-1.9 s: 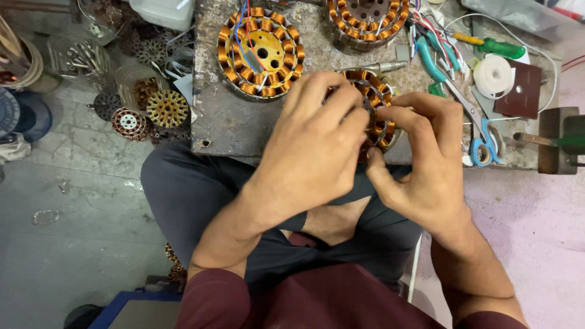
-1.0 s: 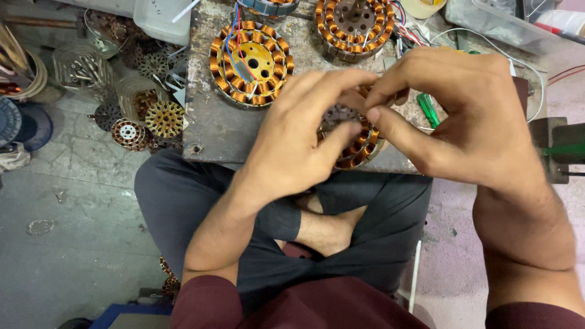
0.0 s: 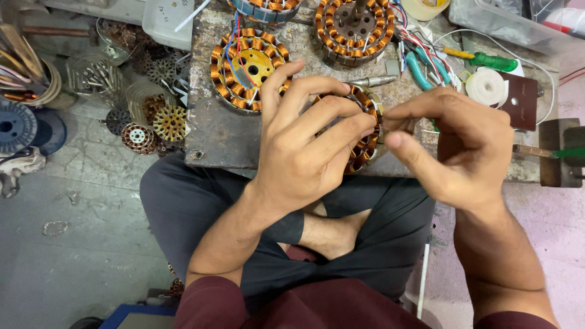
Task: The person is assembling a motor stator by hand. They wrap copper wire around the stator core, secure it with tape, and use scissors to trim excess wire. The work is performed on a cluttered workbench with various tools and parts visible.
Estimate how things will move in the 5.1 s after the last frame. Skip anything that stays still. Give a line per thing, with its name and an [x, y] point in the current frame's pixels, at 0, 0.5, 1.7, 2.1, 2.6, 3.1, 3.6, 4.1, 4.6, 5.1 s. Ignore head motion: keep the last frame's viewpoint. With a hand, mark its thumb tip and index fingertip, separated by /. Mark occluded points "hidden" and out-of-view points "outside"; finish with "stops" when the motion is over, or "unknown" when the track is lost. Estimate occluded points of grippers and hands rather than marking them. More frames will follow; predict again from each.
left hand: [366, 131]/[369, 121] [356, 131]/[374, 119] [336, 137]/[344, 122] [344, 131]/[353, 119] [350, 127]/[362, 112] [352, 131]/[362, 120] [354, 136]/[372, 114] [337, 132]/[367, 96] [349, 156]/[361, 131] [354, 169]/[349, 154]
right hand: [392, 134]/[398, 112] [388, 134]/[389, 121] [408, 122]/[415, 110] [391, 133]/[393, 111] [379, 127]/[383, 105] [379, 130]/[380, 111] [376, 124]/[376, 113] [407, 114]/[412, 117] [426, 118]/[440, 102] [366, 160]/[367, 142]

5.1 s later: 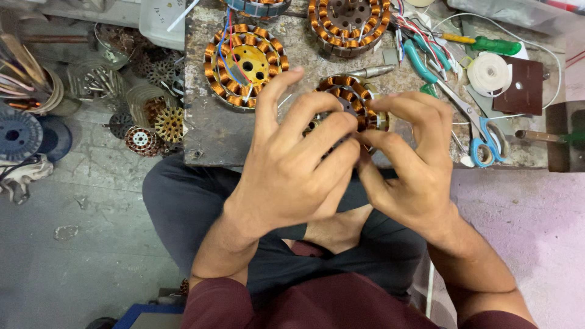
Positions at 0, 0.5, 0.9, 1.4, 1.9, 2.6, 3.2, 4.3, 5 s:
left hand: [351, 161]/[346, 146] [338, 136]/[325, 132] [325, 138]/[319, 128] [368, 141]/[380, 101] [363, 142]/[360, 129] [336, 148]/[343, 137] [343, 134]/[356, 130] [357, 146]/[357, 136] [356, 143]/[353, 126]
right hand: [365, 151]/[364, 133] [403, 148]/[412, 142] [353, 145]/[354, 123] [381, 140]/[404, 119] [382, 138]/[401, 124] [414, 129]/[427, 124] [374, 141]/[381, 128] [375, 135]/[379, 126] [416, 145]/[421, 143]

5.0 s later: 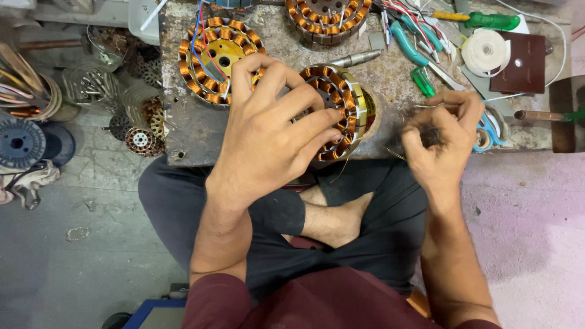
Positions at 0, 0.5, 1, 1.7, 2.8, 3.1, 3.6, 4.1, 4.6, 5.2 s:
copper-wound stator with steel shaft: [329, 111] [325, 106] [326, 111] [323, 99] [329, 111] [328, 113] [326, 113] [327, 108] [282, 118] [258, 116]
left hand: [338, 132]/[333, 115] [338, 158]/[347, 145] [334, 118]/[340, 104] [354, 129]/[367, 110] [324, 133]/[335, 107] [319, 126]/[330, 102] [334, 127]/[348, 104] [353, 134]/[348, 107] [260, 128]/[264, 101] [173, 121]/[156, 89]
right hand: [412, 129]/[417, 127] [411, 135]/[424, 123] [369, 120]/[377, 100] [365, 150]/[396, 114] [384, 105]/[397, 109] [396, 109]/[408, 103] [362, 126]/[363, 111] [365, 112]/[367, 107] [305, 118]/[303, 106] [316, 117]/[317, 103]

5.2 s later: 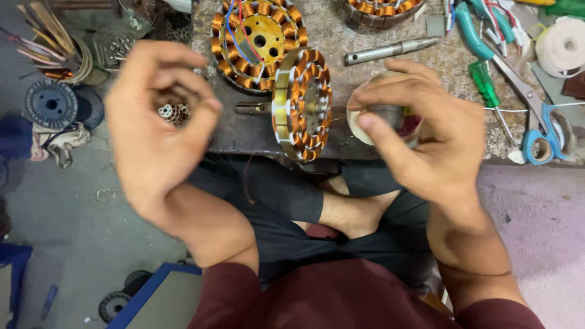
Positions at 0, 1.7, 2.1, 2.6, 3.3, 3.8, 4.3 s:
copper-wound stator with steel shaft: [303, 105] [377, 68] [380, 90] stops
short white insulation sleeve: hidden hidden hidden [447, 210] [412, 242] [396, 245] [406, 241]
left hand: [209, 100]/[194, 62] [381, 125]/[394, 34] [391, 141]/[385, 117] [438, 220]/[444, 208] [402, 245]/[402, 239] [391, 245]/[389, 239] [402, 240]/[402, 235]
right hand: [369, 114]/[374, 98] outside outside [445, 206]/[462, 192] [425, 245]/[433, 245] [406, 251]/[407, 245] [419, 243]/[420, 240]

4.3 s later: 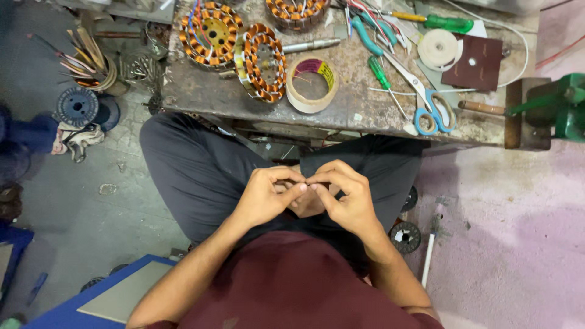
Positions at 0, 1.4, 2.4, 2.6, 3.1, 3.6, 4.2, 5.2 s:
blue-handled scissors: [417, 86] [417, 86] [398, 159] [369, 158] [374, 158] [378, 161] [408, 168] [386, 165]
short white insulation sleeve: [306, 184] [325, 156] [366, 114] [373, 116] [375, 118] [383, 120] [384, 109] [387, 111]
left hand: [305, 185]/[307, 184] [316, 162]/[314, 161] [352, 115]/[352, 120] [358, 114]/[358, 119] [363, 117]/[363, 123] [371, 118]/[369, 124] [378, 109]/[381, 102] [398, 110]/[397, 110]
right hand: [314, 184]/[312, 178] [338, 154]/[338, 142] [378, 199]/[383, 165] [350, 206]/[361, 176] [350, 204]/[364, 181] [353, 205]/[364, 183] [378, 197]/[385, 186] [362, 194]/[380, 179]

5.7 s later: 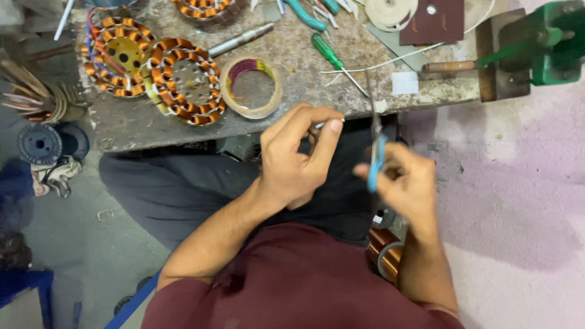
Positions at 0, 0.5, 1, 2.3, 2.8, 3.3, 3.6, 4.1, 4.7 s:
copper-wound stator with steel shaft: [184, 80] [184, 80] [184, 80] [176, 91] [184, 95] [189, 97] stops
blue-handled scissors: [377, 130] [419, 57] [399, 58] stops
short white insulation sleeve: [324, 124] [316, 165] hidden [170, 97] [169, 98] [168, 99] hidden hidden hidden
left hand: [336, 122]/[336, 118] [312, 169]/[310, 164] [333, 112]/[335, 102] [178, 126]/[166, 106] [180, 129]/[173, 107] [178, 128]/[167, 104] [146, 144]/[107, 124] [189, 167]/[158, 153] [164, 156]/[134, 153]
right hand: [360, 168]/[374, 152] [415, 100]/[413, 86] [348, 85]/[341, 78] [182, 93]/[176, 84] [177, 102]/[165, 93] [183, 103]/[168, 92] [196, 133]/[175, 132] [191, 145]/[161, 116] [177, 144]/[165, 140]

